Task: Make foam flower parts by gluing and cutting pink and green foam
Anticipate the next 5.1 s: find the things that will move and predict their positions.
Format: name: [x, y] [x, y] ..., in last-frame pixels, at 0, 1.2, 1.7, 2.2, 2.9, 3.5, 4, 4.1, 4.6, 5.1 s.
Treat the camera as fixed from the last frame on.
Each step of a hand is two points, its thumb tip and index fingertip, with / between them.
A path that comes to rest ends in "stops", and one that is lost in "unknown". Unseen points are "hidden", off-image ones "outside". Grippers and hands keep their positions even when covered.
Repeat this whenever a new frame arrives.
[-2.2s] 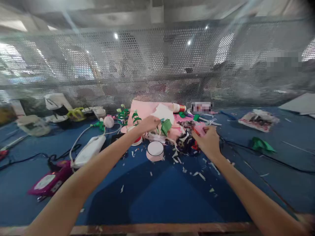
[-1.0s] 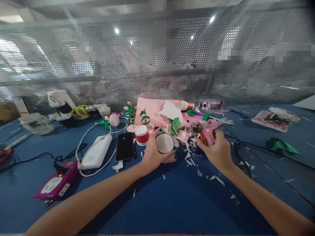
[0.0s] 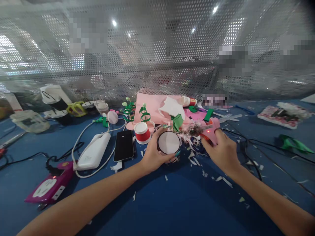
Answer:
pink hot glue gun: [209, 130] [209, 130] [208, 131] [208, 131] [206, 130] [206, 131] [205, 132] [205, 132] [204, 133] [202, 134]
white disc with black rim: [169, 142] [168, 142] [167, 141] [166, 140] [164, 139] stops
left hand: [174, 154]/[166, 129] [174, 153]/[165, 129] [173, 152]/[165, 129] [173, 151]/[164, 129] [171, 148]/[161, 128] stops
right hand: [202, 137]/[209, 139] [204, 137]/[209, 139] [204, 137]/[208, 138] [204, 137]/[208, 138] [204, 138]/[207, 138] [204, 139]/[206, 138] [203, 139]/[205, 138] [203, 139]/[205, 139] [203, 140]/[205, 140] [201, 141]/[203, 141]

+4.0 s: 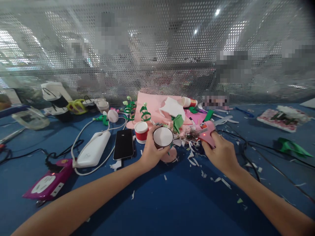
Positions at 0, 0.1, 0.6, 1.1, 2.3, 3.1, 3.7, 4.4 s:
pink hot glue gun: [205, 132] [205, 133] [204, 133] [202, 135] [200, 136] [199, 136] [196, 137] [195, 137]
white disc with black rim: [163, 136] [163, 137] [163, 137] [164, 137] [164, 137] [170, 143] [172, 144] [169, 143]
left hand: [170, 146]/[160, 127] [170, 146]/[160, 127] [170, 146]/[161, 127] [171, 147]/[163, 128] [172, 148]/[163, 128] [176, 156]/[164, 126] [177, 160]/[165, 126] [176, 156]/[164, 126]
right hand: [203, 140]/[205, 139] [203, 140]/[205, 139] [203, 140]/[205, 140] [201, 142]/[203, 141] [199, 142]/[202, 141] [192, 143]/[201, 142] [194, 144]/[197, 141] [197, 143]/[197, 142]

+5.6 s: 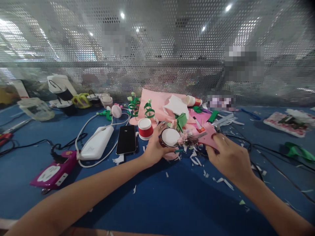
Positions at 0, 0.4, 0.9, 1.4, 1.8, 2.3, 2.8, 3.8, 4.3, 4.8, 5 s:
pink hot glue gun: [205, 136] [207, 134] [202, 135] [201, 135] [203, 133] [207, 131] [210, 130] [211, 129] [212, 129] stops
white disc with black rim: [171, 137] [172, 138] [178, 144] [177, 145] [178, 145] [177, 145] [176, 144] [177, 142] [175, 139] [172, 136] [172, 135]
left hand: [177, 150]/[165, 123] [178, 152]/[165, 122] [180, 161]/[169, 122] [180, 161]/[169, 122] [180, 161]/[169, 122] [180, 161]/[169, 123] [179, 160]/[169, 122] [181, 158]/[171, 122] [181, 154]/[167, 120] [177, 149]/[164, 120] [176, 149]/[164, 120]
right hand: [210, 142]/[209, 140] [208, 141]/[211, 139] [198, 142]/[205, 140] [200, 141]/[204, 139] [203, 140]/[205, 137] [208, 138]/[209, 134] [211, 138]/[212, 133] [211, 137]/[214, 133] [215, 138]/[215, 132] [217, 139]/[216, 132] [212, 138]/[217, 135]

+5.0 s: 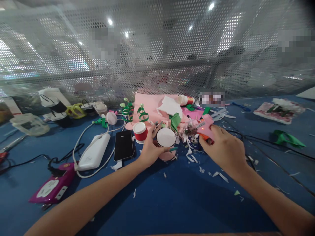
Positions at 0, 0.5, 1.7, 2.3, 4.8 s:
pink hot glue gun: [204, 127] [205, 127] [199, 130] [198, 129] [239, 132]
left hand: [172, 150]/[157, 123] [172, 150]/[159, 124] [173, 152]/[162, 126] stops
right hand: [204, 135]/[208, 132] [206, 135]/[208, 130] [196, 137]/[202, 132] [200, 134]/[200, 129] [225, 129]/[240, 122]

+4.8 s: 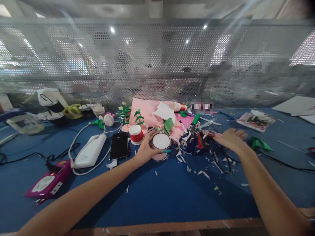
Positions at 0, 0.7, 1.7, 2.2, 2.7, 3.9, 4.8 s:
white disc with black rim: [161, 141] [153, 136] [153, 135] [153, 135] [153, 136] [157, 139] [157, 139]
pink foam circle: [159, 155] [159, 155] [159, 155] [159, 155] [159, 154] [182, 126] [181, 126]
left hand: [164, 151]/[157, 130] [159, 143]/[147, 127] [158, 142]/[147, 127] [159, 142]/[147, 127] [158, 143]/[147, 128] [163, 149]/[152, 131] [163, 148]/[152, 130]
right hand: [211, 134]/[223, 128] [161, 163]/[158, 155] [174, 156]/[180, 161] [171, 153]/[176, 160] [163, 154]/[165, 150] [187, 124]/[186, 125] [187, 125]/[188, 125]

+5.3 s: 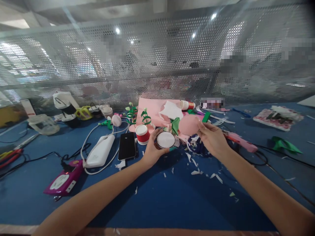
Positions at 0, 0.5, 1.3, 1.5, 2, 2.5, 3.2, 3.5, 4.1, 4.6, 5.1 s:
white disc with black rim: [165, 140] [166, 140] [175, 150] [176, 156] [175, 160] [175, 160] [175, 160] [175, 160] [175, 160] hidden hidden
pink foam circle: [190, 125] [192, 122] [194, 119] [194, 120] [191, 122] [168, 123] [167, 133] [179, 138] [177, 145] [176, 158] [177, 158]
left hand: [171, 150]/[160, 130] [171, 149]/[161, 130] [176, 164]/[172, 136] [175, 172]/[176, 140] [172, 146]/[171, 129] [170, 123]/[164, 118] [167, 132]/[162, 126] [177, 142]/[171, 126] [184, 162]/[182, 131] [179, 171]/[182, 146] [179, 170]/[182, 147]
right hand: [199, 124]/[198, 124] [201, 122]/[199, 124] [202, 122]/[200, 121] [203, 121]/[199, 120] [201, 122]/[195, 120] [193, 131]/[189, 131] [193, 132]/[190, 117] [190, 132]/[191, 138] [184, 140]/[189, 147] [198, 132]/[195, 142] [199, 131]/[196, 143]

